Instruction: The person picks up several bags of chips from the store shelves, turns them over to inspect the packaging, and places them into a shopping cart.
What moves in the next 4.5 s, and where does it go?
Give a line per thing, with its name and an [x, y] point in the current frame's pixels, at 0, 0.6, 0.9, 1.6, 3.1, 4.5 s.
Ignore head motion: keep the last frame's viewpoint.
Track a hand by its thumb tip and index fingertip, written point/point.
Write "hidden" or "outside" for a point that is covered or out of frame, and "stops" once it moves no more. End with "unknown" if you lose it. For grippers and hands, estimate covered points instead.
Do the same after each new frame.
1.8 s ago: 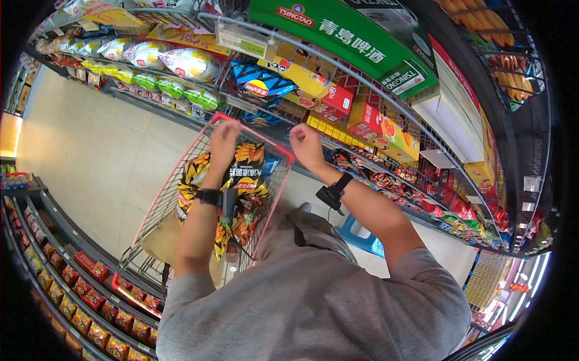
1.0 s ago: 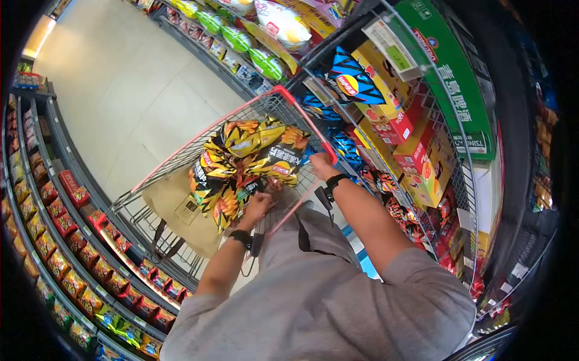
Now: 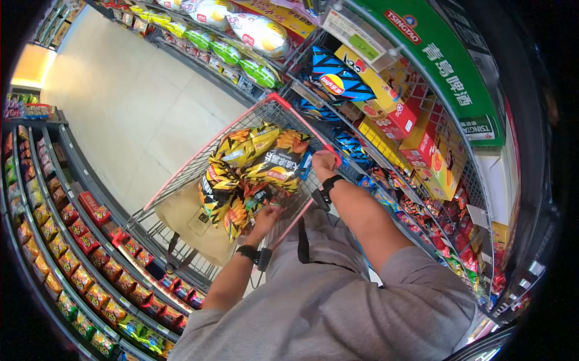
blue Lay's chip bag: [306, 164] [327, 181] [356, 194] [422, 257] [441, 260] [413, 257]
left hand: [278, 211]/[281, 210] [298, 198]/[301, 195] [325, 200]/[327, 189] [408, 257]/[406, 241] [425, 282]/[436, 265] [421, 258]/[413, 244]
right hand: [315, 156]/[315, 156] [337, 182]/[337, 181] [372, 222]/[373, 221] [404, 300]/[405, 298] [440, 266]/[444, 257] [427, 266]/[419, 253]

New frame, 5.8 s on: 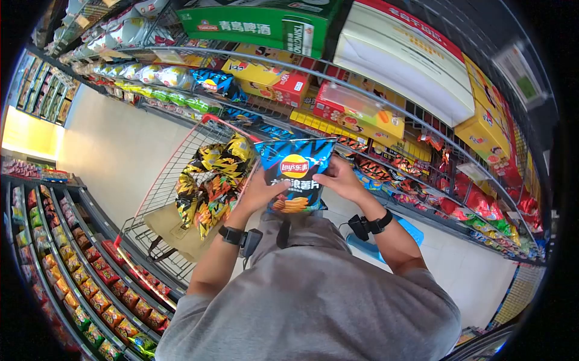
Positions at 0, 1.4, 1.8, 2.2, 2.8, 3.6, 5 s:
blue Lay's chip bag: [294, 174] [259, 97] stops
yellow and black Lay's chip bag: [189, 194] [189, 194] [189, 194] [189, 194] [188, 211] [350, 184] [249, 171]
left hand: [290, 184]/[282, 163] [213, 228]/[216, 234] [210, 224]/[215, 232] [204, 227]/[212, 227] [175, 228]/[180, 228] [352, 246]/[354, 243] [222, 188]/[208, 164]
right hand: [316, 177]/[316, 158] [212, 163]/[212, 161] [67, 141]/[61, 137] [52, 156]/[40, 151] [241, 159]/[234, 156] [388, 196]/[364, 191] [252, 193]/[264, 152]

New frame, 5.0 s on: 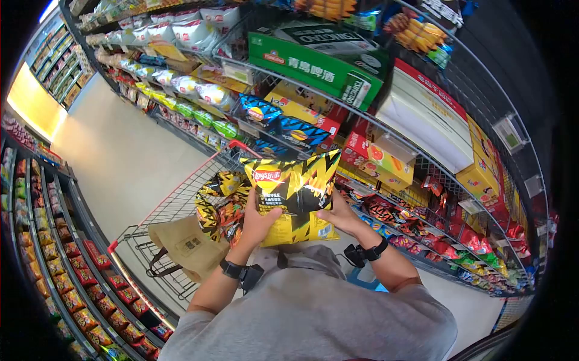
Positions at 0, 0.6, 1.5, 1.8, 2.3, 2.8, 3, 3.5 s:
yellow and black Lay's chip bag: [292, 199] [275, 191] [274, 159] [239, 153] [271, 105] [268, 39] [263, 36] [266, 44]
left hand: [279, 208]/[263, 185] [252, 182]/[254, 176] [236, 165]/[232, 150] [231, 170]/[221, 150] [216, 123]/[214, 93] [228, 39]/[222, 18] [231, 34]/[223, 17] [219, 71]/[217, 58]
right hand: [313, 214]/[319, 181] [294, 178]/[285, 180] [280, 165]/[295, 143] [252, 186]/[250, 153] [275, 128]/[294, 83] [280, 65]/[288, 46] [265, 56]/[280, 37] [267, 58]/[282, 42]

